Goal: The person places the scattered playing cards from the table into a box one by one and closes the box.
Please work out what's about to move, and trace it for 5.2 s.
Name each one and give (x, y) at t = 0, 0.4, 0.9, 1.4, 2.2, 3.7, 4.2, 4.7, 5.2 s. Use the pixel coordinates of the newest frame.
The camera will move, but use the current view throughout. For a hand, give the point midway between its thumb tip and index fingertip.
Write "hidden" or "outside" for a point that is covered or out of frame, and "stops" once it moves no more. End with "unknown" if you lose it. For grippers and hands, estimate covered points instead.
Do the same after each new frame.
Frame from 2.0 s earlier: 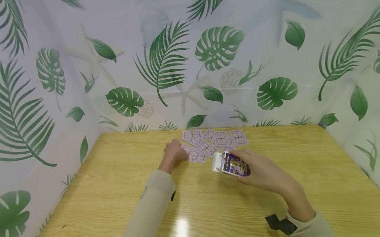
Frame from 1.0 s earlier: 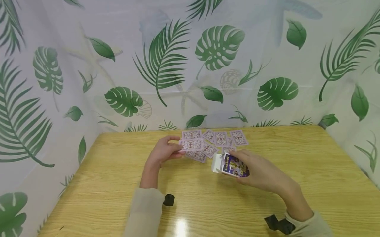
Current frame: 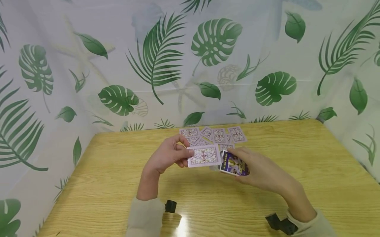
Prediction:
purple-patterned playing card: (204, 156) (203, 157) (202, 159) (205, 161) (205, 161) (210, 162) (213, 163) (214, 165) (215, 167)
left hand: (197, 148) (197, 149) (197, 149) (199, 149) (200, 149) (205, 148) (209, 149) (213, 150) (218, 153)

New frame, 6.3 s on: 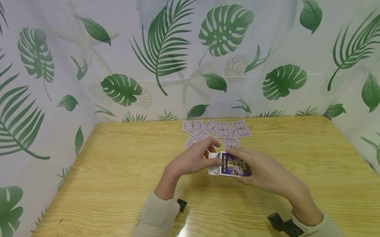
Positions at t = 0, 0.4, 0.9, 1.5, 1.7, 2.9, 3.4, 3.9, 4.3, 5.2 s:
purple-patterned playing card: (194, 141) (194, 141) hidden hidden hidden (183, 139) (180, 141) (192, 143) (200, 156) (201, 167)
left hand: (225, 152) (222, 150) (209, 143) (197, 129) (196, 129) (184, 140) (183, 138) (193, 139) (200, 150) (201, 157)

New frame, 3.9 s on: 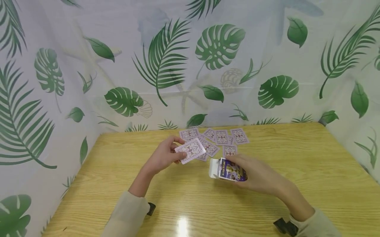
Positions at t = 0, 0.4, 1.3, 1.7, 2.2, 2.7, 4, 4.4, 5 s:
purple playing card box: (232, 170) (235, 170) (229, 175) (228, 177) (229, 178) (228, 178) (227, 179) (226, 181) (225, 183)
purple-patterned playing card: (191, 151) (197, 163) (199, 174) (198, 176) (198, 176) (199, 176) (206, 178) (207, 181) (207, 185)
left hand: (192, 146) (198, 157) (200, 164) (199, 166) (199, 166) (200, 165) (204, 168) (208, 168) (211, 171)
right hand: (231, 165) (234, 166) (227, 171) (226, 174) (227, 175) (226, 175) (224, 176) (223, 177) (222, 179)

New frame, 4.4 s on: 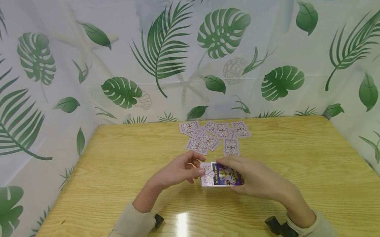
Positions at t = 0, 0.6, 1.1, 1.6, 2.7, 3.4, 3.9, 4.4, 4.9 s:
purple playing card box: (228, 175) (227, 177) (226, 180) (226, 178) (228, 174) (236, 166) (240, 162) stops
purple-patterned playing card: (197, 147) (197, 147) (197, 147) (197, 147) (197, 147) (197, 147) (197, 147) (192, 149) (187, 153)
left hand: (209, 162) (213, 165) (216, 172) (216, 171) (215, 166) (206, 160) (201, 150) (193, 148) (188, 150)
right hand: (225, 171) (225, 173) (224, 174) (224, 174) (226, 171) (233, 163) (237, 160) stops

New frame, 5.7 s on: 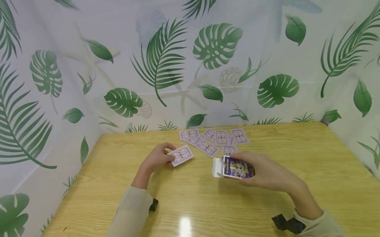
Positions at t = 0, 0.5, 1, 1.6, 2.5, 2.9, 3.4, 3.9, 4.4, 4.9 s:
purple playing card box: (239, 168) (238, 168) (237, 168) (236, 169) (235, 172) (235, 172) (235, 172) stops
purple-patterned playing card: (180, 155) (184, 152) (186, 153) (190, 157) (202, 168) (202, 169) (204, 170) (204, 169) (208, 171) (211, 173)
left hand: (183, 151) (184, 149) (186, 150) (189, 152) (200, 159) (200, 160) (201, 160) (200, 159) (206, 161) (211, 162)
right hand: (236, 165) (235, 165) (235, 165) (234, 166) (232, 169) (232, 169) stops

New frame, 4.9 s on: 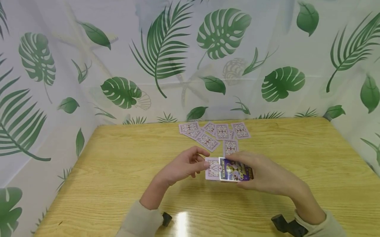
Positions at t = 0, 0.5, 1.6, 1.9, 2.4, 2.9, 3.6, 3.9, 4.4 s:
left hand: (213, 157) (217, 159) (221, 164) (220, 164) (220, 165) (220, 166) (217, 163) (210, 156) (195, 144)

